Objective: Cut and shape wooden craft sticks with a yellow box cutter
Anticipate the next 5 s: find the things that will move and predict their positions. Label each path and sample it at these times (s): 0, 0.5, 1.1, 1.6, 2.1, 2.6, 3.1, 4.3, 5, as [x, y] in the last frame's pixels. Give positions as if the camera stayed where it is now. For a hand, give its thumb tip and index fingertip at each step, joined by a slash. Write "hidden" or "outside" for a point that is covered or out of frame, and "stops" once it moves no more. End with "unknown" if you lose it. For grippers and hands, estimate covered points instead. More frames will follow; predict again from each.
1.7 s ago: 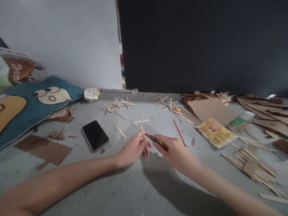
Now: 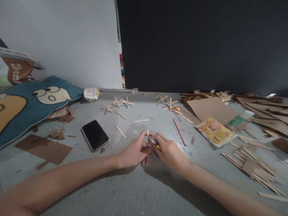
yellow and black box cutter: [156, 143] [154, 147] [160, 139] [155, 139] [155, 139] [155, 140] [154, 144] [152, 142] [151, 142]
flat wooden craft stick: [148, 136] [147, 136] [146, 130] [150, 132] [150, 132] [150, 135] [149, 137] [147, 140] [147, 140]
left hand: [154, 149]/[153, 142] [152, 147]/[150, 137] [152, 137]/[148, 136] [152, 138]/[149, 146] [153, 139]/[148, 146] [149, 140]/[144, 148] [148, 145]/[152, 136] [149, 147]/[151, 140] [149, 147]/[151, 140]
right hand: [154, 144]/[149, 141] [153, 145]/[148, 143] [156, 140]/[156, 139] [159, 142]/[152, 138] [158, 142]/[154, 138] [158, 144]/[154, 142] [158, 147]/[157, 147] [158, 145]/[153, 144] [160, 146]/[153, 145]

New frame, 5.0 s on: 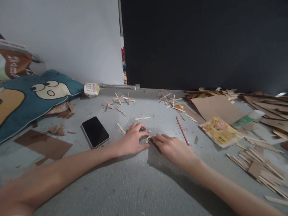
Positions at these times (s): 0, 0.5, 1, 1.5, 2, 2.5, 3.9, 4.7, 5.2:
yellow and black box cutter: [152, 140] [152, 140] [151, 140] hidden hidden hidden [157, 135] [156, 134] [154, 134]
flat wooden craft stick: [148, 138] [149, 137] [149, 137] [149, 135] [149, 135] [147, 131] [154, 128] stops
left hand: [150, 145]/[152, 138] [151, 147]/[150, 138] [147, 143]/[150, 137] [144, 139]/[140, 139] [137, 140]/[139, 144] [145, 138]/[142, 145] [156, 135]/[151, 144] [153, 133]/[151, 142] [148, 137]/[150, 142]
right hand: [161, 144]/[154, 143] [163, 144]/[154, 145] [161, 145]/[152, 142] [159, 146]/[152, 143] [157, 146]/[151, 145] [159, 146]/[153, 146] [162, 138]/[154, 134] [159, 138]/[154, 134] [159, 140]/[155, 138]

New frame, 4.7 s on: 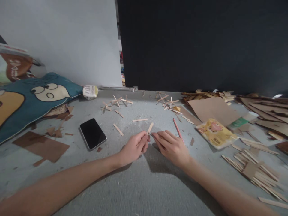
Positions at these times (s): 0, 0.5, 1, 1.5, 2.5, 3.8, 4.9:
yellow and black box cutter: [153, 136] [151, 136] [150, 135] [150, 134] hidden [162, 140] [154, 135]
left hand: [149, 135]/[148, 144] [145, 139]/[147, 144] [146, 138]/[146, 143] [147, 135]/[145, 142] [149, 136]/[150, 130] [152, 140]/[151, 132] [149, 137]/[147, 133]

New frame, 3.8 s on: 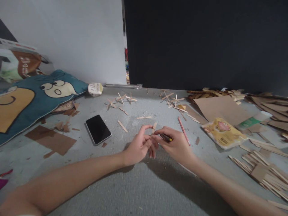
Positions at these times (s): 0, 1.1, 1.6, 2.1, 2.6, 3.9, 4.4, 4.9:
yellow and black box cutter: [166, 137] [158, 132] stops
left hand: [157, 137]/[155, 129] [154, 134]/[151, 131] [154, 135]/[154, 130] [154, 134]/[157, 126] stops
right hand: [155, 135]/[154, 138] [161, 135]/[158, 135] [161, 136]/[156, 134] [164, 137]/[155, 133] [164, 137]/[154, 132] [161, 136]/[153, 132] [161, 136]/[151, 132] [159, 134]/[154, 134]

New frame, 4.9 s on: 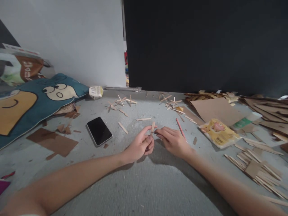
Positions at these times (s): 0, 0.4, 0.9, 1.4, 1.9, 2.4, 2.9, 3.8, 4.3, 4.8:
yellow and black box cutter: [158, 134] [160, 135] [163, 134] [161, 133] [163, 135] [165, 137] [167, 136] [166, 137] [158, 136] [157, 135]
flat wooden craft stick: [153, 128] [153, 128] [155, 129] [154, 128] [152, 127] [156, 129] [157, 132] [157, 133] [155, 128] [153, 128]
left hand: [156, 135]/[159, 128] [156, 137]/[159, 129] [156, 137]/[158, 130] [155, 136]/[158, 130] [154, 132]/[152, 138] [156, 135]/[155, 142] [156, 136]/[155, 143] [155, 138]/[153, 145] [153, 132]/[153, 140] [155, 135]/[155, 137]
right hand: [159, 135]/[154, 135] [160, 134]/[154, 135] [158, 135]/[162, 142] [155, 135]/[162, 143] [161, 134]/[154, 131] [160, 136]/[156, 134] [156, 132]/[158, 139] [157, 137]/[156, 138] [161, 138]/[156, 136] [162, 138]/[155, 133]

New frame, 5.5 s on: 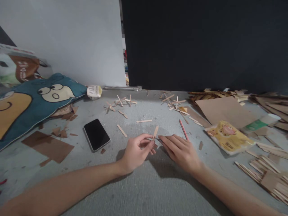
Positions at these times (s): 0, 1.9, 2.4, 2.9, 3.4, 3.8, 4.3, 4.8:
flat wooden craft stick: [155, 133] hidden [147, 138] [151, 140] stops
right hand: [164, 144]/[157, 138] [165, 142]/[157, 139] [163, 144]/[155, 140] [160, 143]/[156, 140] [159, 143]/[157, 143] [158, 143]/[157, 143] [159, 142]/[159, 145] [163, 144]/[160, 147]

